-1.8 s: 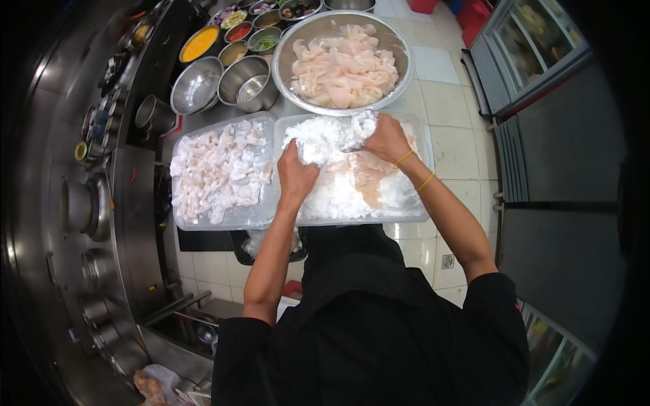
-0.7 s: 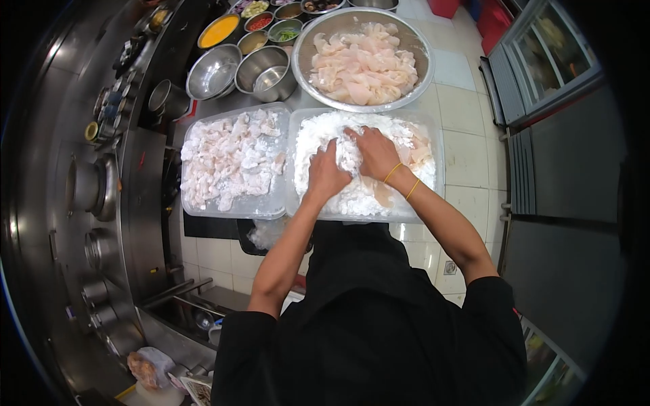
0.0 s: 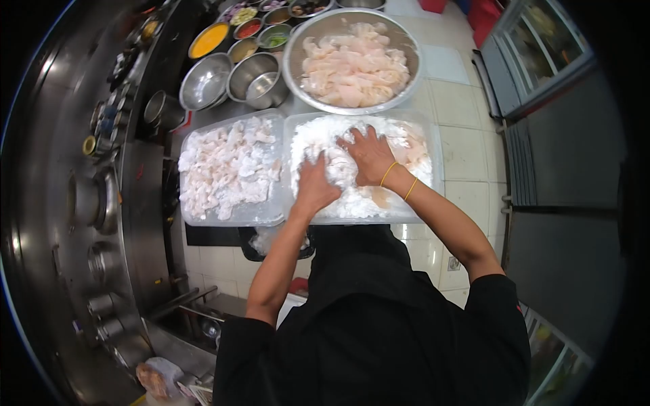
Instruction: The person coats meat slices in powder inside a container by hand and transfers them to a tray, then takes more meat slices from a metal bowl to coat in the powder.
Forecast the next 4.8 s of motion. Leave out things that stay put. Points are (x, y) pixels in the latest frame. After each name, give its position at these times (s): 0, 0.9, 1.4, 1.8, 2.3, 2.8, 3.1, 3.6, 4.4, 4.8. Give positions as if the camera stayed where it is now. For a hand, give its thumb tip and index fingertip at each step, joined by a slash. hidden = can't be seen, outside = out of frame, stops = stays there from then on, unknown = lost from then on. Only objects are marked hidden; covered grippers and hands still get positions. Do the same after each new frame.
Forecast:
bunch of powder-coated meat slices: (341, 164) (344, 147) (339, 159) (333, 146) (342, 166) (335, 148) (341, 163) (332, 149) (354, 156) (347, 151)
left hand: (335, 186)/(319, 152) (345, 160)/(327, 132) (322, 177)/(314, 151) (341, 156)/(330, 134) (331, 180)/(321, 144) (315, 160)/(312, 137) (327, 182)/(309, 149) (340, 158)/(329, 133) (326, 177)/(309, 141) (343, 164)/(330, 136)
right hand: (365, 172)/(344, 139) (358, 165)/(345, 133) (377, 169)/(363, 134) (355, 159)/(348, 132) (373, 175)/(356, 132) (381, 150)/(359, 126) (380, 169)/(366, 128) (355, 156)/(345, 124) (392, 157)/(384, 126) (363, 165)/(346, 130)

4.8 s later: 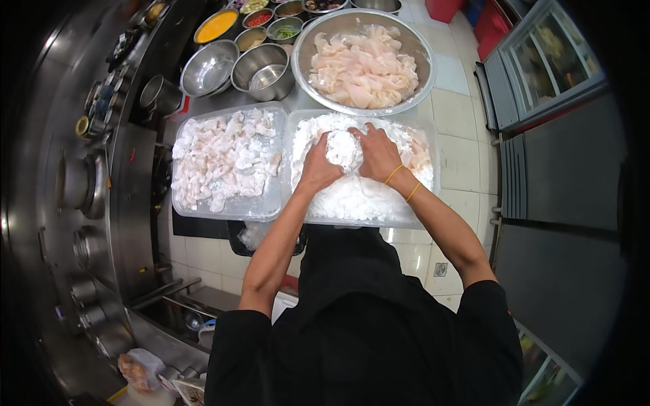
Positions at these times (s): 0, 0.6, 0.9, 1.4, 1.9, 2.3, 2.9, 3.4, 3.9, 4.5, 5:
bunch of powder-coated meat slices: (343, 150) (277, 146) (246, 177) (251, 175) (260, 181) (258, 181) (258, 181) hidden hidden hidden hidden
bunch of powder-coated meat slices: (418, 154) (418, 154) (418, 154) (418, 154) (418, 154) (418, 154) (418, 154) (386, 162) (346, 138) (353, 155) (347, 151)
left hand: (345, 164)/(335, 134) (246, 159)/(230, 137) (217, 184)/(204, 171) (197, 200)/(181, 193) (199, 204)/(188, 193) (191, 200)/(186, 186) (261, 216)/(258, 196) (368, 165)/(363, 133) (350, 145)/(346, 133) (352, 169)/(330, 138) (341, 149)/(336, 138)
right hand: (366, 167)/(352, 131) (251, 160)/(240, 125) (229, 188)/(216, 160) (209, 172)/(205, 158) (229, 214)/(219, 213) (258, 212)/(248, 208) (280, 148)/(275, 132) (390, 188)/(407, 136) (349, 152)/(357, 124) (372, 177)/(392, 131) (373, 155)/(376, 145)

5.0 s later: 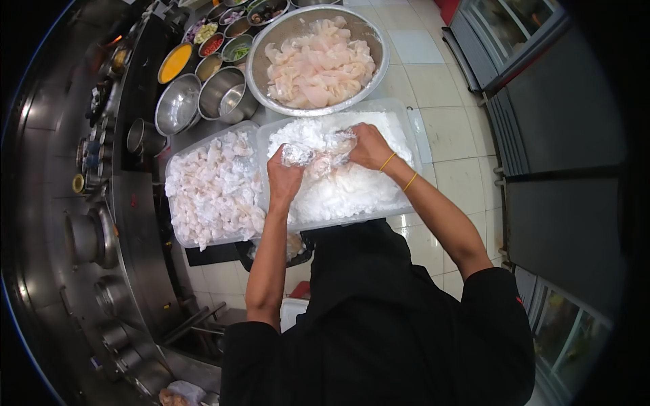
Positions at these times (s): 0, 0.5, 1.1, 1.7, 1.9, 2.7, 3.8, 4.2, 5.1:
bunch of powder-coated meat slices: (321, 152) (333, 169) (315, 157) (321, 147) (314, 142) (321, 156) (336, 151) (344, 159) (246, 168)
left hand: (309, 154)/(303, 144) (315, 191)/(300, 162) (317, 175)/(301, 148) (312, 161)/(309, 141) (293, 163)/(297, 144) (299, 165)/(289, 149) (316, 158)/(317, 138) (321, 177)/(306, 147) (256, 176)/(251, 157)
right hand: (344, 151)/(345, 140) (392, 196)/(373, 149) (334, 160)/(316, 139) (337, 166)/(336, 131) (348, 153)/(345, 134) (368, 145)/(366, 126) (363, 157)/(352, 131) (377, 163)/(363, 128) (354, 154)/(358, 130)

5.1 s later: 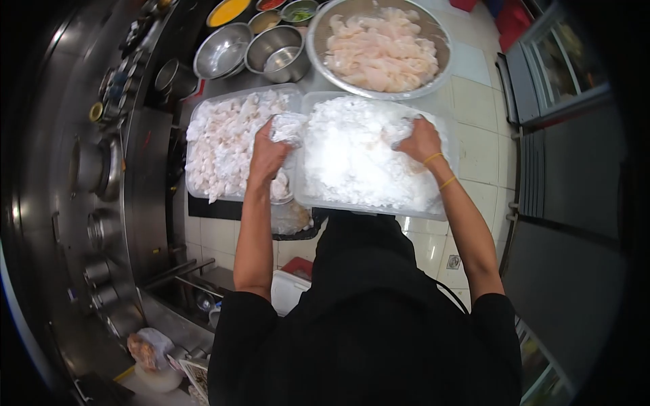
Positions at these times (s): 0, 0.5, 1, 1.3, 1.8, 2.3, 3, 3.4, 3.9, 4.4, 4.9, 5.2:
bunch of powder-coated meat slices: (287, 129) (269, 147) (242, 150) (250, 146) (281, 117) (269, 110) hidden hidden hidden hidden hidden hidden
bunch of pale pink meat slices: hidden hidden hidden hidden hidden hidden (389, 36) (389, 36) (387, 32) (387, 33) (380, 29) (373, 24)
left hand: (295, 140)/(295, 119) (280, 174)/(279, 152) (243, 165)/(240, 153) (248, 165)/(242, 150) (289, 132)/(288, 114) (296, 119)/(292, 105) (241, 150)/(241, 141) (288, 68)/(288, 56) (378, 27)/(376, 23) (364, 16)/(361, 27) (377, 12)/(388, 22) (371, 13)/(381, 19)
right hand: (396, 146)/(406, 125) (395, 126)/(394, 111) (262, 126)/(279, 111) (278, 116)/(284, 105) (389, 108)/(391, 96) (406, 145)/(400, 131) (282, 97)/(282, 94) (341, 51)/(345, 47) (391, 27)/(398, 27) (400, 21)/(405, 32) (387, 14)/(390, 29) (384, 7)/(388, 26)

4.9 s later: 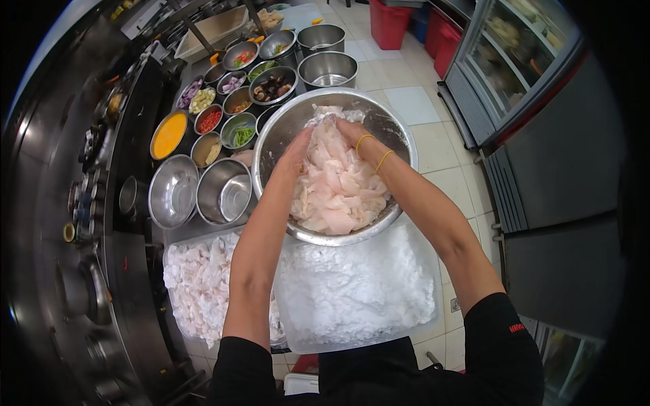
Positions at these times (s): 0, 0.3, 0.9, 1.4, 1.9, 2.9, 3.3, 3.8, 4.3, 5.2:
bunch of pale pink meat slices: (327, 142) (319, 138) (315, 119) (366, 269) (362, 297) (356, 308) (351, 300) (363, 290) (351, 293) (332, 283)
left hand: (320, 123)/(334, 130) (313, 127)/(326, 127) (296, 94)/(311, 92) (354, 264)/(345, 244) (356, 305)/(332, 285) (329, 303)/(332, 283) (333, 317)/(324, 288) (341, 302)/(326, 275) (314, 306)/(304, 284) (314, 296)/(296, 276)
right hand: (330, 117)/(336, 130) (326, 110)/(334, 127) (321, 75)/(339, 93) (368, 255)/(369, 239) (391, 281)/(389, 262) (369, 292)/(371, 276) (365, 313)/(359, 276) (395, 277)/(389, 257) (394, 286)/(386, 270) (365, 280)/(362, 267)

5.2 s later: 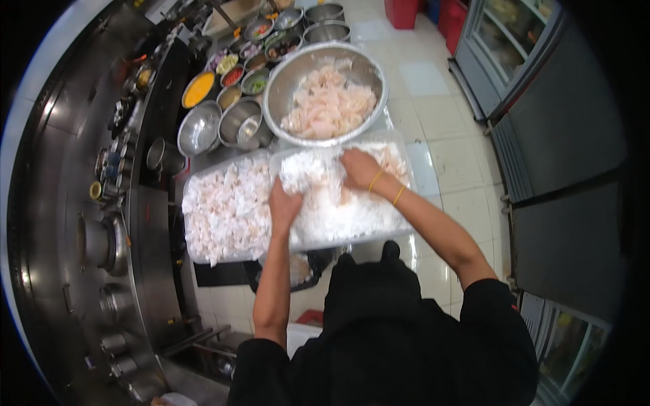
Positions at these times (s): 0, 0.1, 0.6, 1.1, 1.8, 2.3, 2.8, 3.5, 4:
bunch of pale pink meat slices: (317, 178) (324, 182) (320, 179) (316, 182) (314, 175) (316, 182) (323, 189) (322, 190) (307, 171)
left hand: (301, 189)/(288, 172) (309, 195)/(295, 179) (319, 187)/(304, 169) (319, 189)/(305, 170) (316, 181)/(301, 164) (316, 190)/(298, 171) (320, 205)/(303, 181) (319, 203)/(301, 178) (301, 189)/(299, 169)
right hand: (347, 179)/(344, 168) (346, 200)/(332, 165) (342, 186)/(328, 166) (332, 198)/(319, 169) (328, 183)/(322, 158) (332, 195)/(317, 169) (344, 193)/(322, 167) (344, 190)/(330, 163) (332, 183)/(322, 161)

